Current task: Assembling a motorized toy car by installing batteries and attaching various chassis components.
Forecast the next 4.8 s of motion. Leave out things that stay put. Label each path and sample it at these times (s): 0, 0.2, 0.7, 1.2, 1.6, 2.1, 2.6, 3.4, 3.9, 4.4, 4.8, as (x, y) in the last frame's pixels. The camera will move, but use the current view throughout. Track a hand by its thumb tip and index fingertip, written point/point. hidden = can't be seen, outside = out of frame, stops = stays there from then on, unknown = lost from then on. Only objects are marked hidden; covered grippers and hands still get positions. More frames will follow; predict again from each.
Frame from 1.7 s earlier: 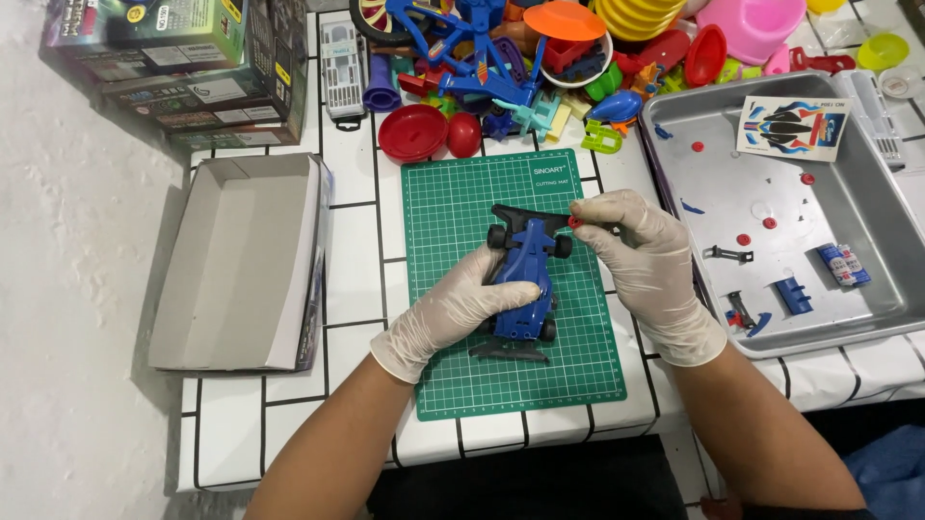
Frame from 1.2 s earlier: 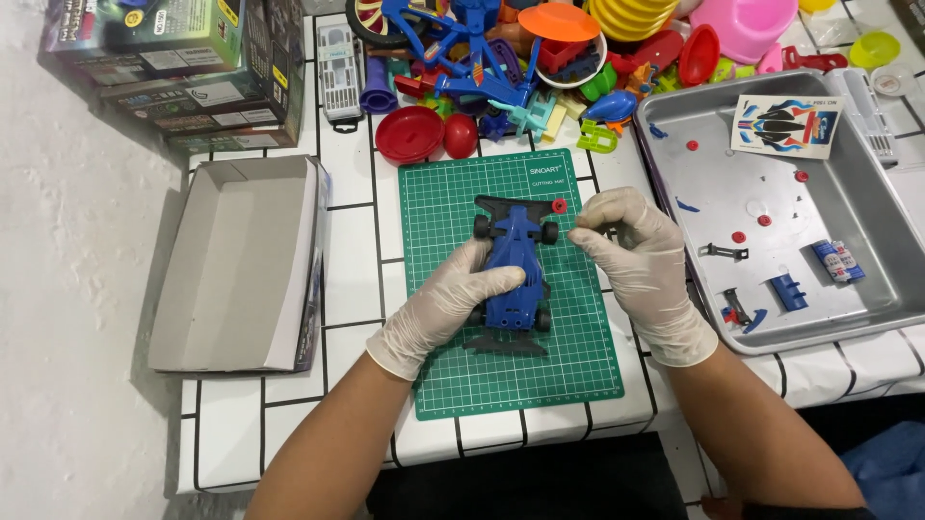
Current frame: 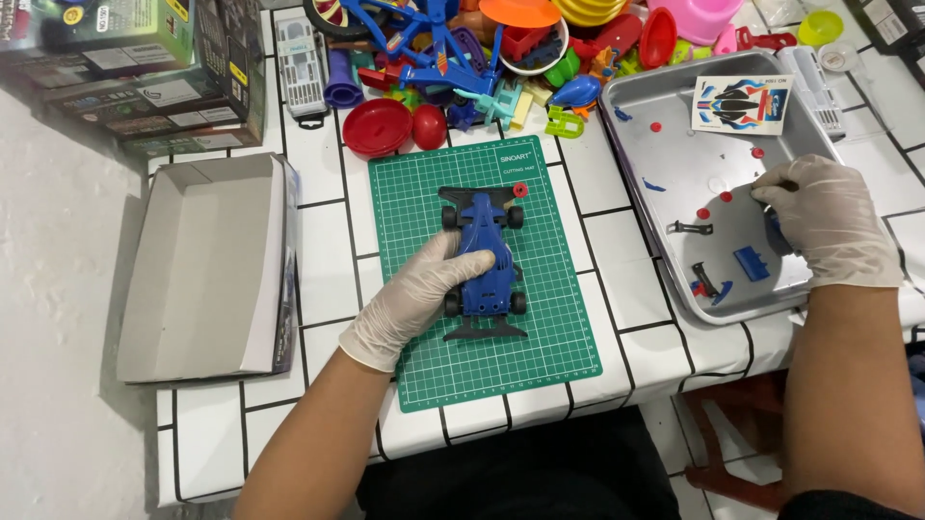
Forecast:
blue toy car: (484, 259) (489, 261) (502, 269) (505, 269) (504, 269) (503, 268) (501, 269) stops
small red roller: (520, 189) (527, 195) (534, 201) (537, 201) (534, 200) (534, 200) stops
left hand: (490, 254)/(499, 239) (498, 259)/(510, 238) (519, 283)/(518, 246) (525, 284)/(523, 240) (524, 283)/(523, 233) (523, 283)/(520, 235) (528, 288)/(522, 235) (528, 285)/(523, 231) (530, 287)/(525, 230) (538, 283)/(530, 217) (538, 284)/(526, 212)
right hand: (763, 190)/(757, 188) (765, 179)/(764, 180) (548, 197)/(544, 197) (541, 196)/(540, 199) stops

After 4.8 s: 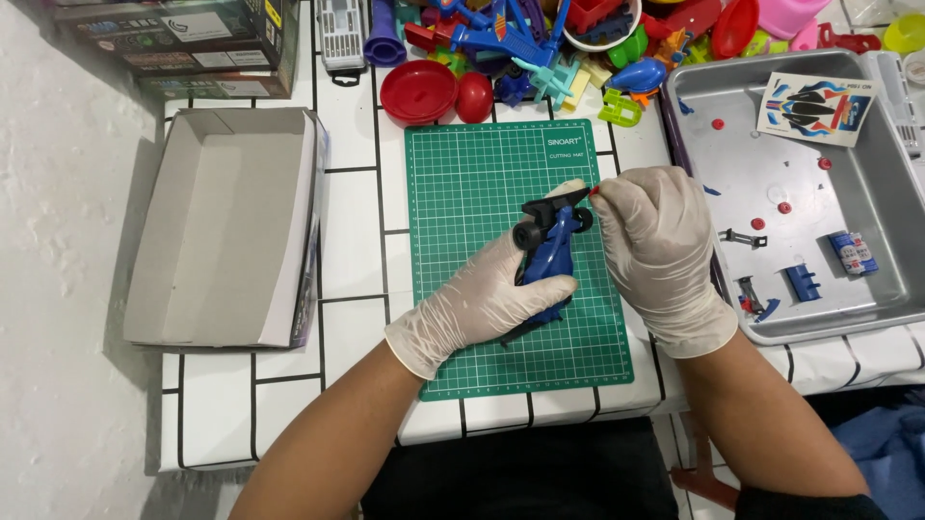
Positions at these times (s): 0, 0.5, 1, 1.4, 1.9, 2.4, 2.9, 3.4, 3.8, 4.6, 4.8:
blue toy car: (546, 266) (540, 261) (544, 264) (543, 266) (532, 253) (527, 251) (524, 249) (527, 255) (529, 262) (530, 301) (530, 301)
small red roller: (594, 191) (583, 190) (588, 192) (587, 196) (575, 184) (572, 181) (571, 183) (582, 198) (582, 209) (596, 270) (598, 272)
small red roller: (824, 163) (824, 163) (824, 163) (824, 163) (824, 163) (824, 163) (824, 163) hidden hidden (558, 227) (545, 227)
left hand: (595, 289)/(587, 207) (580, 284)/(570, 201) (575, 283)/(569, 221) (587, 285)/(576, 219) (557, 258)/(558, 238) (548, 245)/(556, 229) (543, 240)/(546, 195) (548, 257)/(542, 189) (552, 263)/(545, 191) (552, 318)/(568, 237) (549, 320)/(565, 243)
right hand: (597, 190)/(603, 191) (587, 198)/(592, 200) (596, 196)/(597, 189) (594, 194)/(599, 199) (767, 174)/(765, 151) (787, 213)/(791, 212) (842, 180)/(830, 180) (818, 168)/(823, 174) (800, 176)/(809, 184) (559, 231)/(555, 202) (550, 234)/(545, 207)

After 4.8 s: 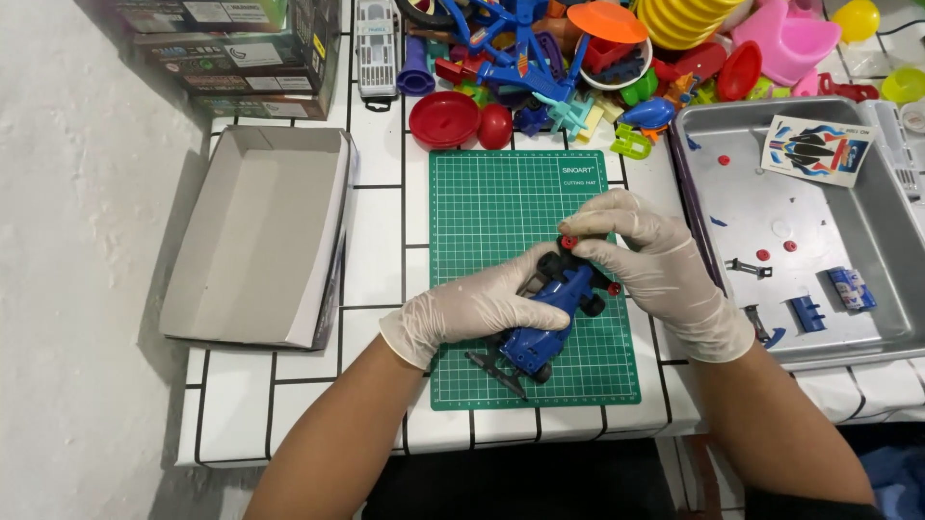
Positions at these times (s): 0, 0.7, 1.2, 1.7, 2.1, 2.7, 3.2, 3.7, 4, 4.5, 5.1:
small red roller: (614, 289) (609, 290) (617, 270) (620, 271) (621, 273) (615, 283) hidden hidden hidden hidden hidden
left hand: (567, 331)/(583, 261) (575, 339)/(585, 270) (573, 302)/(589, 233) (577, 302)/(589, 233) (577, 308)/(592, 235) (575, 317)/(592, 242) (582, 326)/(589, 254) (584, 329)/(589, 256) (584, 327)/(586, 254) (581, 322)/(582, 250) (578, 324)/(578, 250)
right hand: (570, 251)/(566, 226) (557, 249)/(559, 226) (751, 228)/(750, 197) (838, 230)/(825, 221) (830, 218)/(827, 217) (641, 210)/(638, 209) (565, 238)/(571, 236) stops

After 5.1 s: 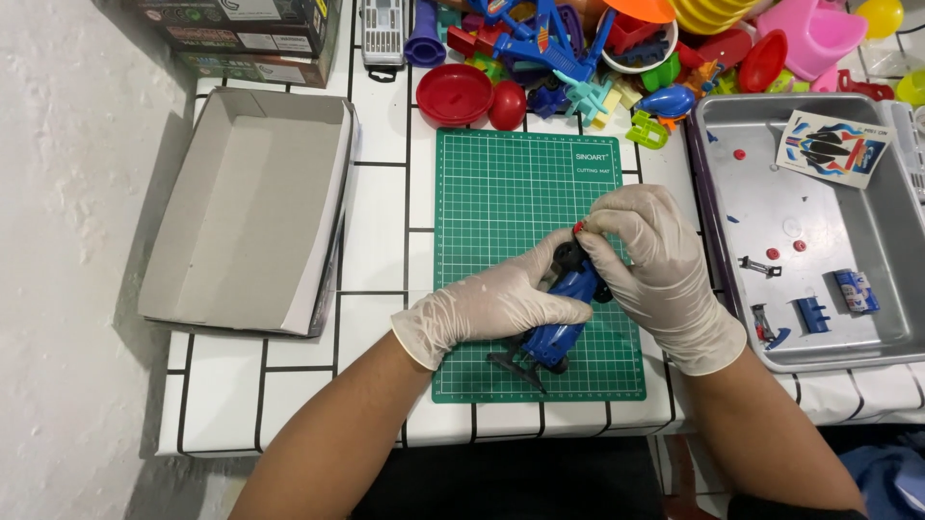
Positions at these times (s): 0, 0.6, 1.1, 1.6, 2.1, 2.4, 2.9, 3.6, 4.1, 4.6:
blue toy car: (561, 311) (560, 312) (561, 309) (555, 301) (548, 281) (507, 232) (511, 228) (523, 241) (564, 299) (561, 301)
small red roller: hidden hidden hidden hidden (622, 251) (571, 183) (573, 165) (588, 190) (623, 265) hidden
small red roller: (578, 227) (581, 227) (580, 229) (565, 219) (550, 218) (493, 159) (489, 148) (508, 158) (567, 219) (569, 223)
left hand: (594, 321)/(593, 242) (597, 316)/(597, 237) (596, 321)/(600, 241) (589, 311)/(589, 249) (575, 253)/(572, 255) (529, 208)/(525, 192) (528, 213)/(525, 180) (544, 235)/(546, 193) (598, 308)/(596, 257) (602, 312)/(596, 259)
right hand: (579, 225)/(589, 226) (580, 225)/(592, 225) (585, 238)/(597, 217) (592, 238)/(579, 227) (659, 190)/(658, 173) (612, 229)/(603, 214) (550, 248)/(546, 239) (555, 231)/(559, 226) (599, 212)/(597, 211) (574, 221)/(575, 216)

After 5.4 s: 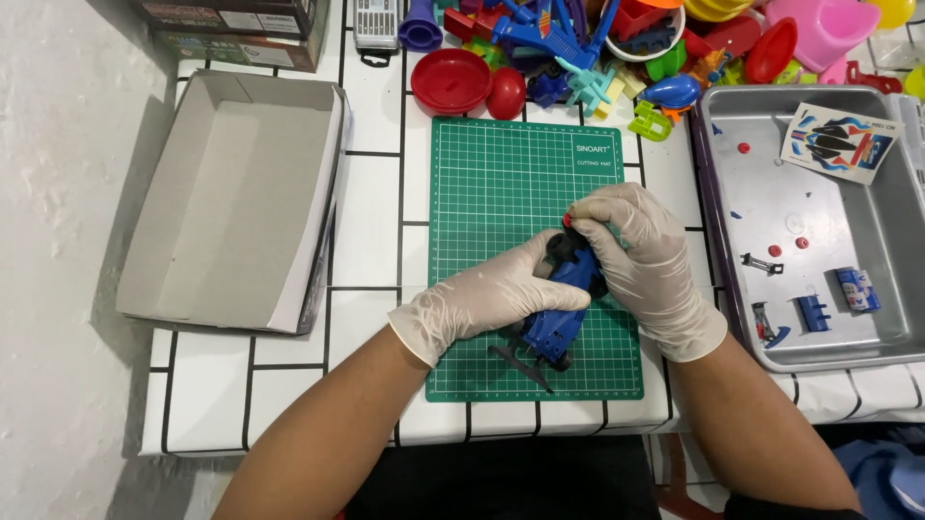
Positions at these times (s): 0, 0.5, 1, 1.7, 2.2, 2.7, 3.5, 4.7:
blue toy car: (561, 302) (563, 301) (561, 299) (558, 306) (559, 305) (558, 308) (560, 308) (569, 264)
small red roller: (567, 221) (567, 220) (566, 217) (567, 223) (571, 223) (570, 228) (573, 229) (550, 183)
left hand: (596, 300)/(587, 248) (599, 300)/(586, 248) (606, 307)/(593, 251) (599, 304)/(583, 246) (597, 306)/(586, 252) (596, 308)/(586, 256) (594, 311)/(584, 254) (599, 261)/(579, 221)
right hand: (572, 216)/(574, 214) (572, 215)/(569, 212) (568, 219)/(567, 206) (570, 219)/(574, 220) (585, 223)/(584, 210) (574, 224)/(581, 221) (578, 229)/(580, 224) (812, 207)/(809, 186)

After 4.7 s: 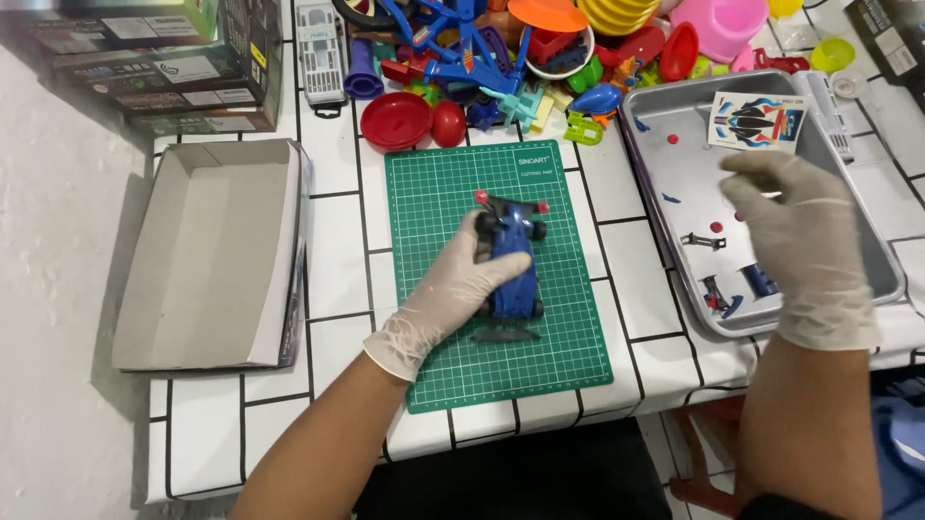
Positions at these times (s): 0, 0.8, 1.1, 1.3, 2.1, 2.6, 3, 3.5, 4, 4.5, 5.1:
blue toy car: (510, 266) (464, 211) (458, 207) (440, 196) (418, 193) (422, 195) (422, 195) (420, 194) (418, 194) (407, 190) (405, 190)
small red roller: (542, 207) (463, 141) (455, 130) (416, 116) (410, 120) (418, 121) (419, 120) (420, 116) (417, 116) (397, 116) (392, 115)
small red roller: (481, 196) (399, 174) (389, 168) (364, 175) (346, 162) (351, 160) (352, 159) (349, 154) (349, 156) (335, 162) (329, 162)
small red roller: (739, 217) (739, 217) (730, 210) (706, 189) (507, 231) (499, 238) (497, 238) (495, 238) (493, 239) (483, 225) (482, 222)
left hand: (531, 258)/(516, 226) (459, 199)/(449, 168) (459, 199)/(460, 178) (429, 190)/(437, 166) (431, 175)/(425, 168) (435, 179)/(428, 176) (437, 179)/(431, 178) (450, 179)/(439, 170) (440, 177)/(433, 172) (418, 175)/(411, 167) (411, 175)/(404, 169)
right hand: (725, 183)/(719, 165) (741, 219)/(742, 216) (736, 215)/(741, 220) (707, 195)/(721, 180) (504, 244)/(507, 223) (505, 245)/(500, 227) (501, 246)/(497, 225) (500, 247)/(494, 224) (499, 249)/(494, 224) (492, 254)/(503, 200) (501, 248)/(518, 243)

